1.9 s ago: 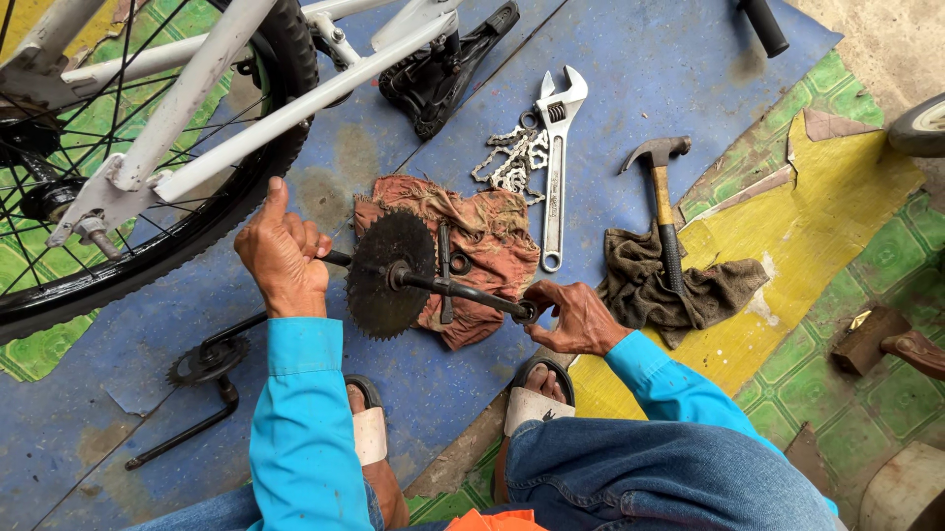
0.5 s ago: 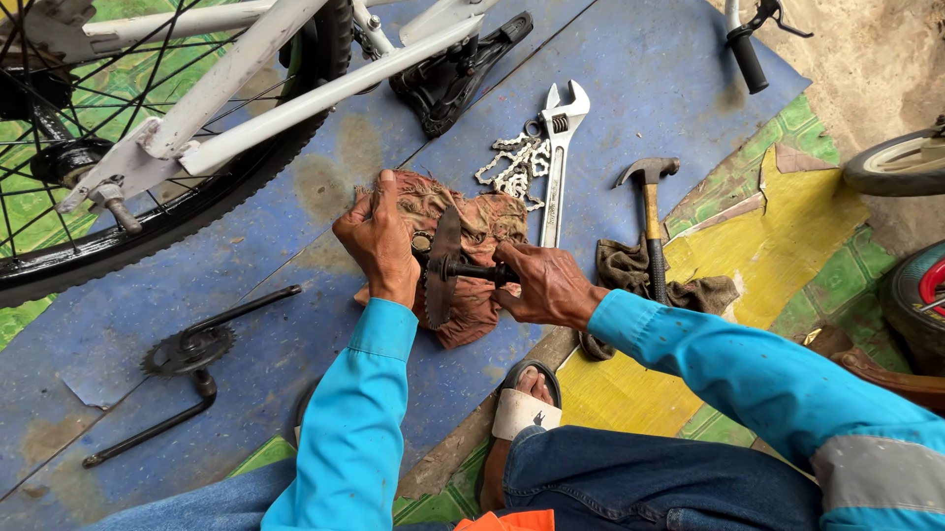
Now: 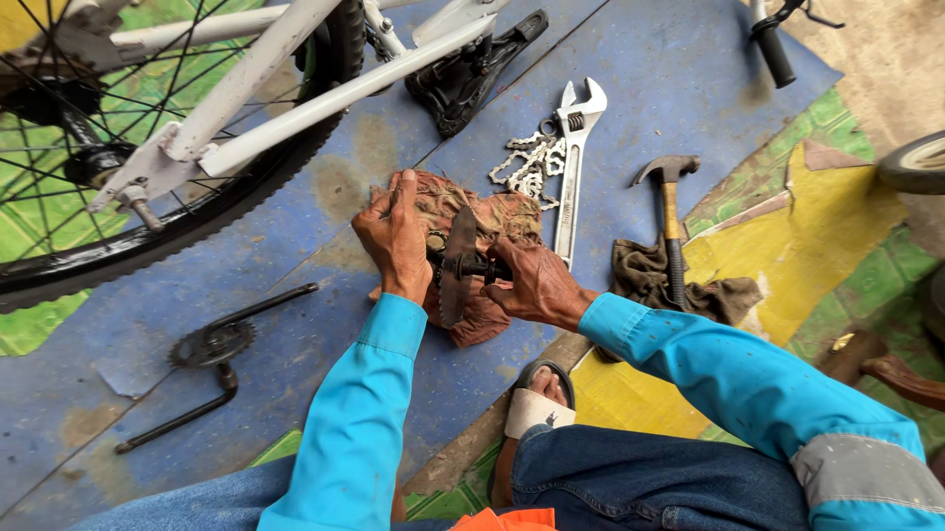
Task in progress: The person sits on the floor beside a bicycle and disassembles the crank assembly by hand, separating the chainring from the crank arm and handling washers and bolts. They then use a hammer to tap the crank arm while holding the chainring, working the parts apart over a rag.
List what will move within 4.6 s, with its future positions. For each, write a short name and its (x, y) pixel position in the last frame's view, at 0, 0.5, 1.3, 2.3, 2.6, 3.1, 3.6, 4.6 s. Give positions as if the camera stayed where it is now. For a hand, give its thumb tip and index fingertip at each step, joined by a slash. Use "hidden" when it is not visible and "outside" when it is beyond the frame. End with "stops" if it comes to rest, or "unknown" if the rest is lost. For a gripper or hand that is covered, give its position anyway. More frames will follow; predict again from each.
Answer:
left hand: (405, 173)/(418, 206) (425, 169)/(428, 195) (457, 183)/(455, 223) (469, 181)/(459, 226) (474, 183)/(474, 221) (480, 182)/(479, 220) (481, 185)/(470, 226) (484, 184)/(479, 223)
right hand: (488, 290)/(492, 254) (479, 281)/(487, 251) (489, 282)/(492, 263) (492, 278)/(499, 264) (493, 277)/(500, 261) (495, 278)/(500, 260) (494, 271)/(509, 271) (487, 284)/(498, 262)

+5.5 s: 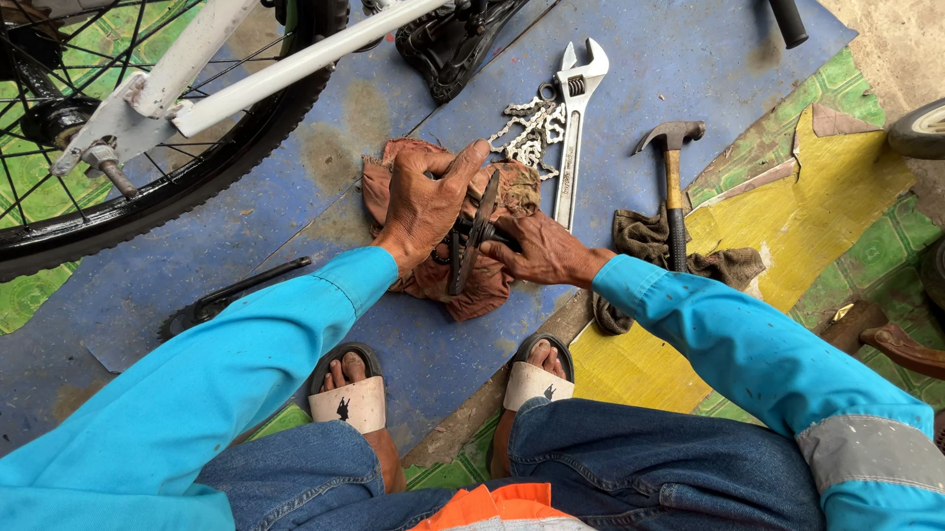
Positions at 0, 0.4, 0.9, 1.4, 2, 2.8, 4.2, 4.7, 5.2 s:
left hand: (484, 151)/(457, 203) (486, 152)/(477, 194) (486, 151)/(471, 196) (486, 153)/(471, 197) (486, 152)/(479, 192) (487, 153)/(471, 196) (491, 152)/(481, 192) (490, 151)/(467, 199) (488, 151)/(469, 198)
right hand: (483, 251)/(498, 236) (489, 256)/(497, 214) (480, 233)/(497, 249) (482, 237)/(497, 246) (481, 241)/(495, 238) (484, 230)/(496, 247) (480, 234)/(494, 244) (486, 254)/(502, 232) (484, 259)/(500, 224)

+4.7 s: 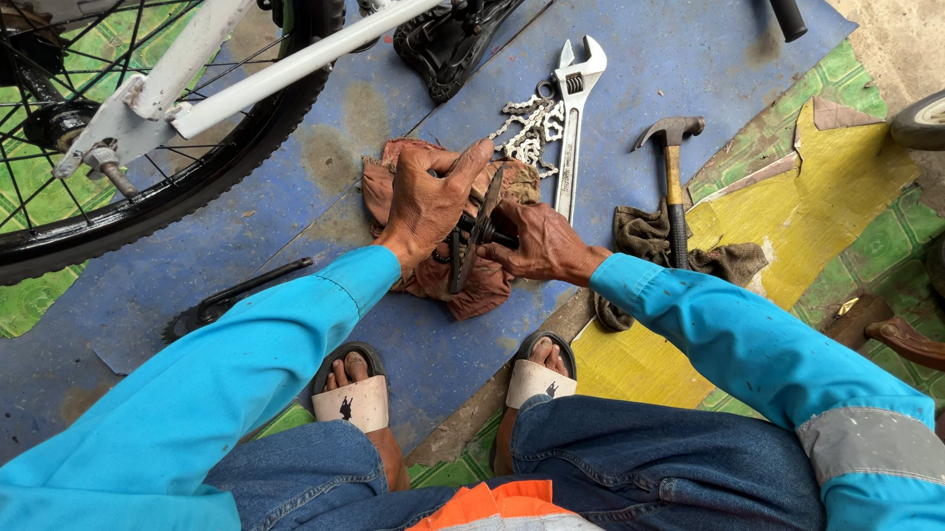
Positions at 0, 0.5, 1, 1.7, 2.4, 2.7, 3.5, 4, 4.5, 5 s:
right hand: (486, 252)/(502, 231) (485, 257)/(500, 222) (482, 244)/(503, 242) (488, 251)/(498, 226) (484, 252)/(497, 220) (480, 236)/(497, 241) (480, 244)/(506, 240) (488, 250)/(495, 213) (476, 226)/(490, 245) (483, 252)/(492, 204)

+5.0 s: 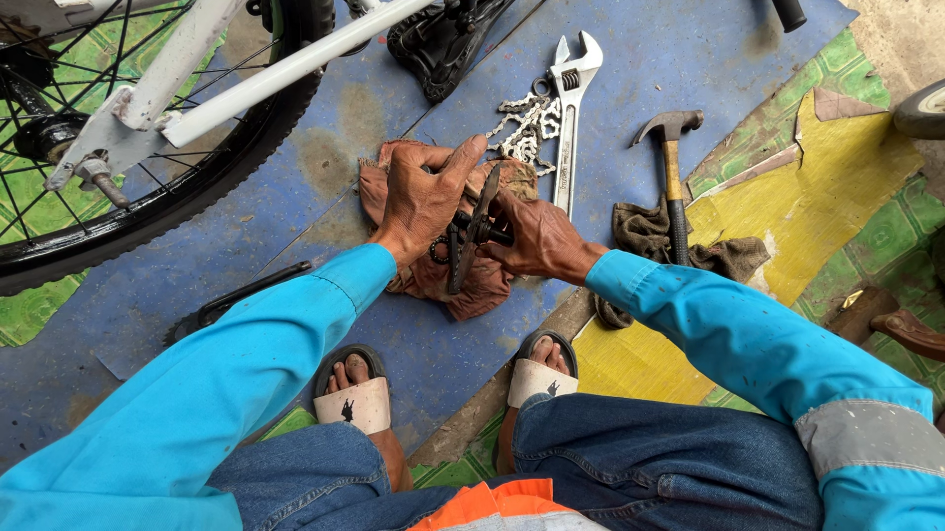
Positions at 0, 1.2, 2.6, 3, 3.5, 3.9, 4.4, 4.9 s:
black crank with chainring: (474, 229) (476, 226) (482, 166) (483, 170) stops
left hand: (481, 144)/(469, 190) (486, 134)/(473, 182) (482, 54)/(450, 121) (488, 51)/(454, 121) (494, 58)/(462, 125) (494, 54)/(460, 123) (495, 57)/(459, 124) (505, 57)/(469, 123)
right hand: (482, 251)/(490, 204) (484, 246)/(495, 217) (464, 196)/(494, 173) (456, 187)/(502, 189) (466, 173)/(471, 178) (461, 199)/(491, 176) (460, 189)/(499, 200) (476, 184)/(490, 180)

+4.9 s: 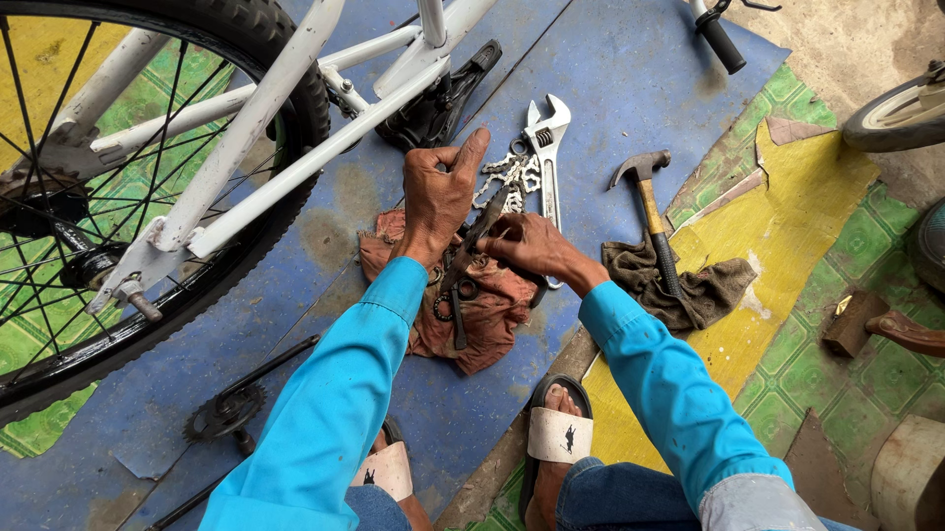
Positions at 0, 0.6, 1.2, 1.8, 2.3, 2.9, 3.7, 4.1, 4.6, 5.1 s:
black crank with chainring: (475, 236) (476, 234) (483, 232) (478, 236) (480, 234) (483, 234) (490, 271) (506, 297) stops
left hand: (483, 132)/(458, 191) (481, 130)/(457, 189) (497, 141)/(465, 193) (493, 130)/(460, 186) (494, 133)/(463, 186) (501, 140)/(467, 188) (516, 150)/(497, 201) (536, 181)/(511, 227) (524, 189)/(512, 230) (509, 210)/(506, 225)
right hand: (470, 243)/(482, 236) (471, 255)/(495, 241) (475, 232)/(465, 250) (481, 262)/(499, 216) (476, 256)/(502, 245) (472, 247)/(481, 251) (483, 263)/(496, 278) (497, 282)/(515, 310) (556, 245)/(550, 264) (640, 258)/(679, 258)

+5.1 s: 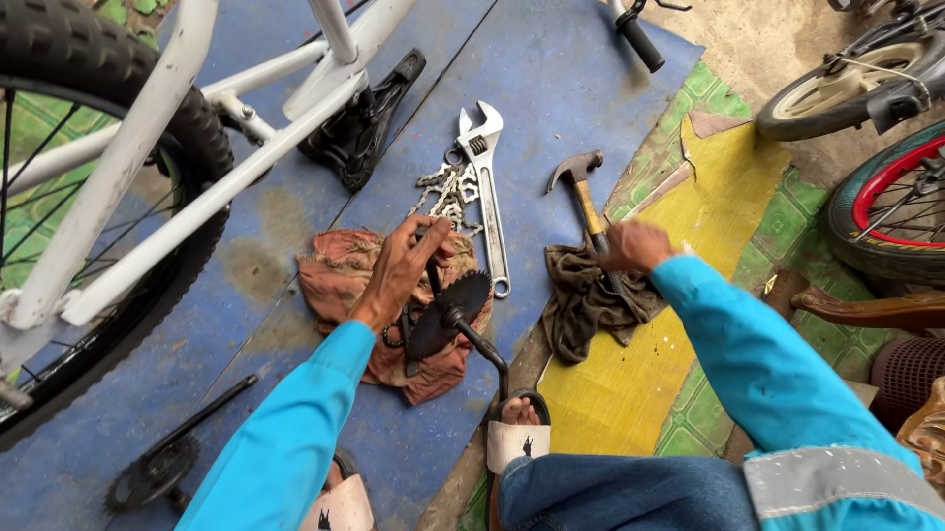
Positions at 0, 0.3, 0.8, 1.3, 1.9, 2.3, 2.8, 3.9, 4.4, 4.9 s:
dark olive rag: (594, 295) (603, 294) (594, 291) (578, 298) (581, 300) (591, 310) (582, 321) (610, 371) stops
dark metal punch: (408, 333) (408, 333) (408, 333) (408, 333) (408, 333) (408, 333) (408, 333) (398, 305) (361, 288) (432, 273)
left hand: (446, 226)/(447, 239) (443, 239)/(435, 229) (459, 243)/(415, 204) (541, 288)/(549, 284) (531, 285)/(532, 292) (522, 277)/(538, 315) (553, 271)/(547, 291) (416, 282)/(390, 286) (343, 265)/(341, 267) (459, 245)/(459, 280)
right hand: (583, 258)/(620, 254) (562, 283)/(576, 257) (567, 287)/(573, 279) (564, 268)/(551, 280) (536, 333)/(532, 289) (544, 349)/(528, 331) (575, 336)/(559, 320) (569, 257)/(593, 225) (580, 232)/(594, 232) (584, 252)/(585, 263)

